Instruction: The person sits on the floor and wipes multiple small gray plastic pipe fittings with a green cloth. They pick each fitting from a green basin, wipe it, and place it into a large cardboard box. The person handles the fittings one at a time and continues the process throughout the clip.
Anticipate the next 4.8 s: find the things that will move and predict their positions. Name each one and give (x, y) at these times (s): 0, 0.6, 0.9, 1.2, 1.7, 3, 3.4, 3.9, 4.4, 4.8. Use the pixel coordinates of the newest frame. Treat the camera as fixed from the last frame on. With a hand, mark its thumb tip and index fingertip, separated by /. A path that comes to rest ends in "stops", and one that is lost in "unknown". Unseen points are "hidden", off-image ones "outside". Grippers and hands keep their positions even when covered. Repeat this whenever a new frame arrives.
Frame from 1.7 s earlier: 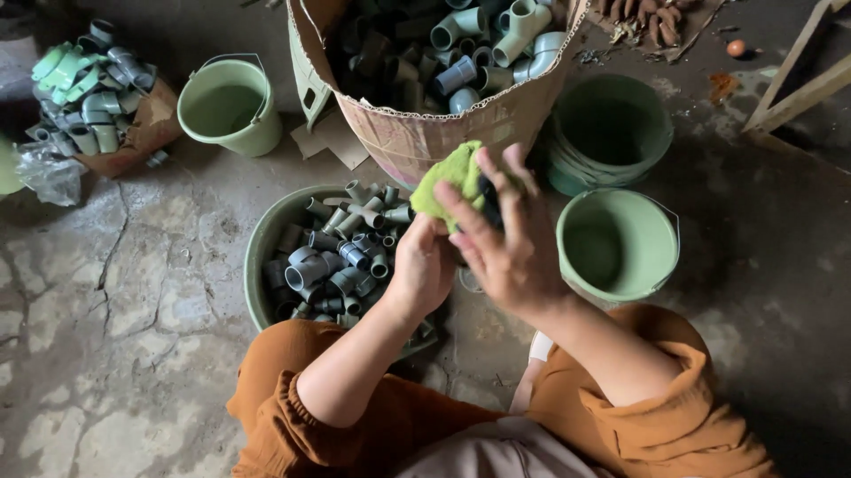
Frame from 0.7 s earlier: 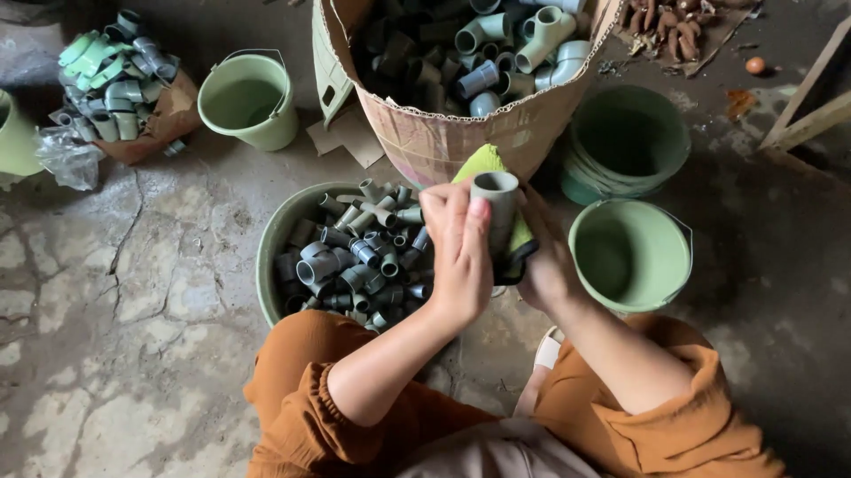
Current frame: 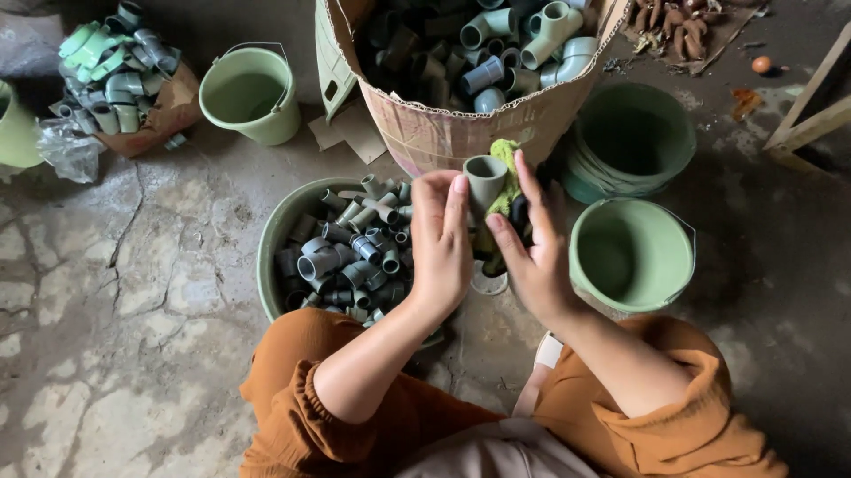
green cloth with black trim: (507, 197) (446, 233) (432, 251) (433, 250) (457, 268) (502, 254) (591, 154) (545, 192) (472, 286) (465, 263)
small gray pipe fitting: (484, 186) (406, 217) (385, 215) (387, 242) (403, 219) (427, 224) (471, 92) hidden hidden hidden
left hand: (459, 177)/(462, 170) (428, 229)/(417, 220) (404, 235)/(395, 209) (421, 252)/(389, 222) (390, 213)/(415, 207) (403, 195)/(426, 193) (464, 44)/(481, 68) (478, 191)/(481, 210) (367, 268)/(361, 266) (356, 266)/(354, 267)
right hand: (493, 213)/(518, 155) (440, 242)/(438, 203) (433, 241)/(423, 212) (428, 250)/(426, 233) (455, 279)/(450, 252) (487, 242)/(475, 232) (607, 125)/(604, 125) (531, 181)/(536, 162) (480, 309)/(470, 283) (472, 286)/(463, 262)

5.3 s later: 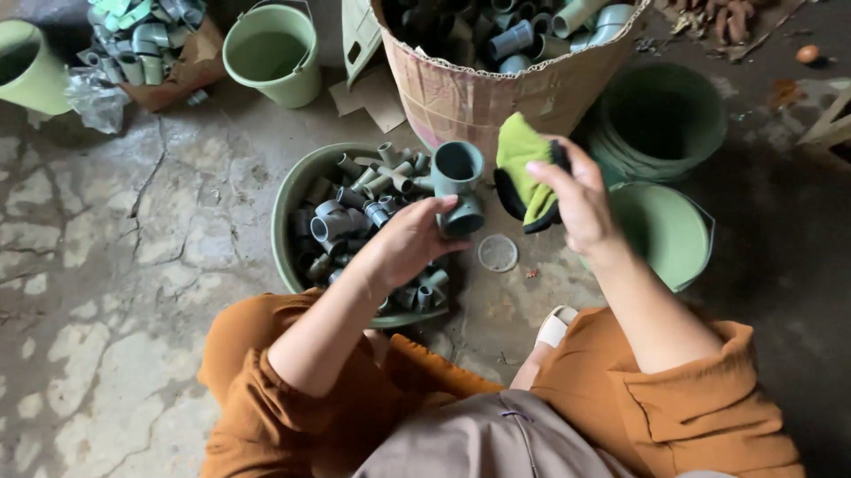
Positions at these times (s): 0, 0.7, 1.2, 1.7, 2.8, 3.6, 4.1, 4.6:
green cloth with black trim: (527, 170) (495, 196) (556, 191) (517, 248) (501, 253) (501, 179) (535, 165) (496, 183)
blue-gray elbow pipe fitting: (457, 186) (454, 144) (480, 152) (492, 179) (471, 179) (475, 216) (441, 176) (510, 236)
left hand: (454, 198)/(461, 202) (428, 150)/(447, 154) (477, 174)/(456, 149) (482, 202)/(457, 145) (426, 168)/(432, 147) (448, 174)/(460, 180) (373, 127)/(410, 141) (469, 203)/(473, 183)
right hand: (522, 163)/(528, 137) (516, 228)/(485, 212) (549, 231)/(556, 190) (512, 221)/(503, 187) (477, 223)/(480, 216) (490, 227)/(484, 181) (528, 186)/(524, 164) (526, 195)/(502, 183)

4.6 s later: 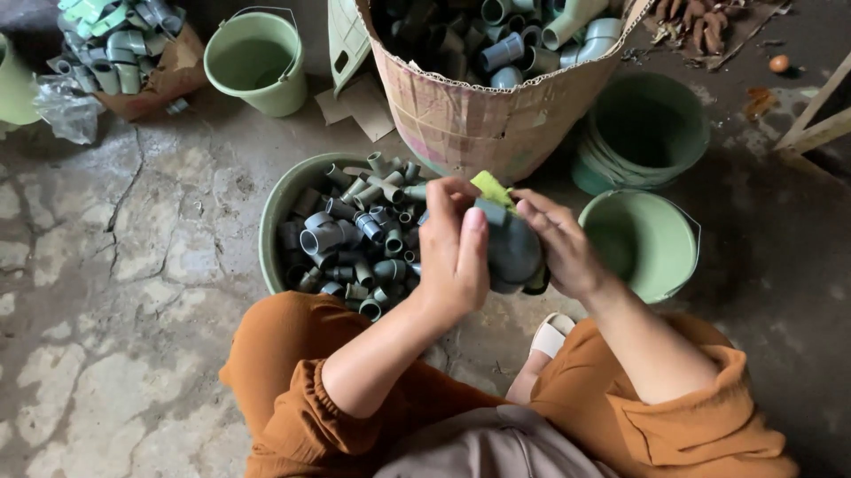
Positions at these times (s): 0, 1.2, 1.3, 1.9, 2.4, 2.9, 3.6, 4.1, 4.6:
green cloth with black trim: (495, 193) (541, 161) (543, 170) (580, 199) (618, 176) (596, 193) (598, 197) (591, 198) (588, 197)
blue-gray elbow pipe fitting: (507, 244) (491, 230) (501, 242) (472, 151) hidden hidden (479, 20) hidden hidden
left hand: (473, 215)/(476, 195) (494, 186)/(492, 184) (517, 205)/(509, 201) (475, 112)/(472, 120) (529, 75)/(528, 71) (381, 235)/(380, 239) (364, 143)/(354, 157) (361, 148)/(354, 157) (392, 158)/(392, 169)
right hand: (526, 204)/(501, 193) (528, 216)/(531, 172) (541, 202)/(527, 174) (587, 141)/(573, 160) (652, 132)/(629, 135) (620, 150)/(602, 156) (620, 159)/(603, 161) (611, 160)/(593, 165) (608, 162)/(589, 167)

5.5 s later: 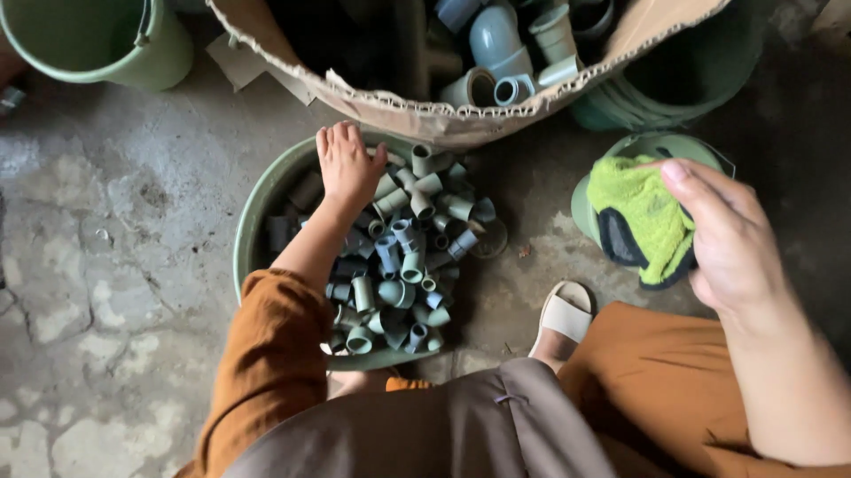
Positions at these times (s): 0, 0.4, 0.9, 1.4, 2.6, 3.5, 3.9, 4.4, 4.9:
green cloth with black trim: (640, 220) (660, 225) (717, 226) (726, 230) (702, 233) (694, 230) (685, 233) (652, 258) (545, 320)
blue-gray elbow pipe fitting: hidden hidden hidden hidden hidden hidden (455, 197) (394, 204) (493, 351)
left hand: (383, 145)/(358, 135) (435, 279)/(438, 264) (478, 234)/(468, 223) (401, 223)/(383, 206) (476, 234)/(478, 234) (486, 208)/(483, 190) (471, 209)/(446, 191) (417, 211)/(374, 200) (486, 370)/(479, 332)
right hand: (669, 167)/(641, 165) (703, 169)/(683, 171) (763, 172)/(731, 176) (774, 179)/(726, 178) (741, 186)/(699, 181) (732, 185)/(689, 183) (718, 185)/(679, 181) (693, 202)/(663, 207) (586, 354)/(551, 294)

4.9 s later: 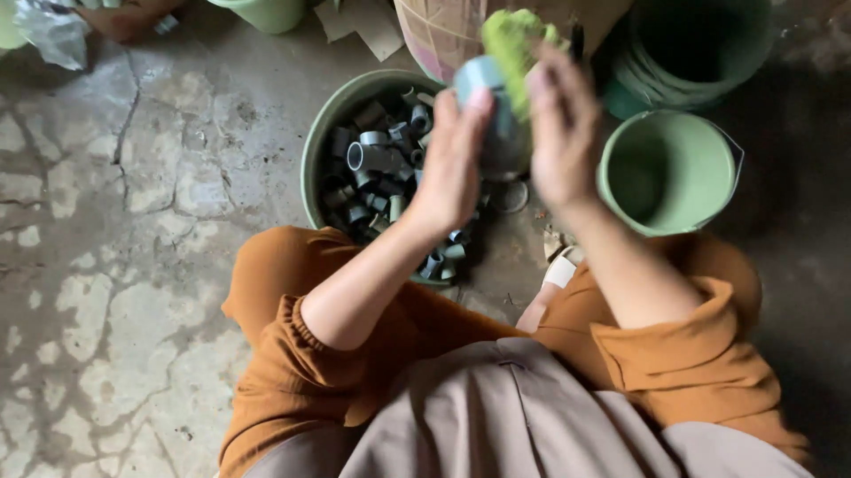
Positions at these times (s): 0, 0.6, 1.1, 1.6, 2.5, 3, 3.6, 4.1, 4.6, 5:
green cloth with black trim: (521, 56) (512, 94) (560, 44) (531, 80) (509, 98) (498, 117) (526, 158) (548, 100) (507, 112) (565, 64)
blue-gray elbow pipe fitting: (487, 106) (422, 52) (528, 118) (431, 44) (478, 62) (457, 51) (481, 43) (496, 80) (447, 49) (486, 86)
left hand: (478, 97)/(480, 108) (367, 23)/(423, 20) (507, 94)/(524, 97) (372, 7)/(441, 7) (479, 62)/(478, 44) (449, 35)/(467, 33) (492, 68)/(469, 32) (511, 88)/(479, 74) (412, 11)/(459, 37) (472, 70)/(500, 63)
right hand: (544, 75)/(529, 46) (525, 126)/(516, 119) (573, 68)/(565, 43) (517, 115)/(517, 98) (494, 148)/(493, 111) (475, 161)/(473, 129) (518, 129)/(514, 117) (528, 104)/(544, 79) (506, 150)/(497, 135) (554, 91)/(543, 67)

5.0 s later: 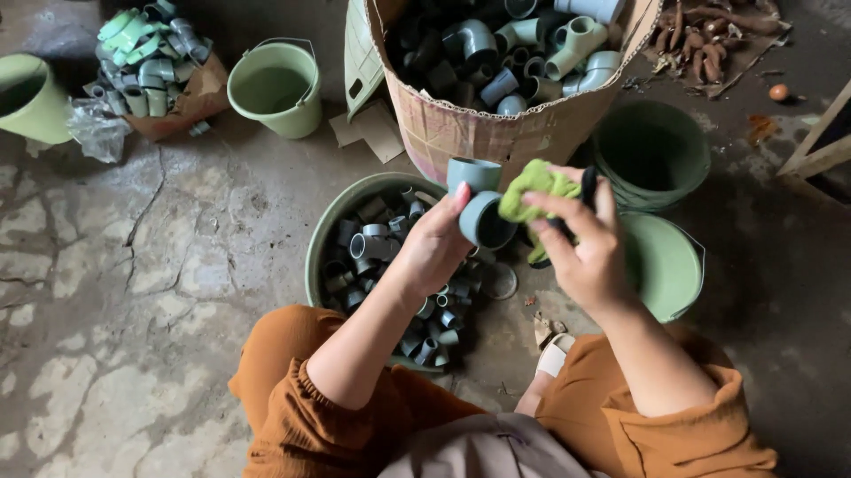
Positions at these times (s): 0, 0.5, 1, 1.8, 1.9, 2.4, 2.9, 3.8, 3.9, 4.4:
green cloth with black trim: (541, 197) (540, 206) (551, 210) (538, 212) (521, 219) (579, 262) (562, 209) (479, 221) (481, 228) (579, 199)
blue-gray elbow pipe fitting: (479, 203) (494, 225) (496, 226) (491, 247) (494, 262) (513, 242) (514, 211) (460, 249) (456, 253) (474, 170)
left hand: (467, 191)/(490, 185) (493, 215)/(500, 191) (484, 213)/(500, 187) (513, 262)/(495, 226) (524, 270)/(499, 235) (504, 252)/(514, 224) (487, 226)/(472, 166) (440, 187)/(497, 205) (437, 192)/(495, 211) (433, 103)/(477, 138)
right hand: (534, 215)/(524, 198) (541, 229)/(526, 218) (553, 228)/(542, 218) (529, 255)/(519, 236) (514, 251)/(506, 236) (549, 232)/(538, 236) (533, 240)/(553, 178) (461, 276)/(467, 231) (472, 278)/(463, 244) (587, 229)/(581, 200)

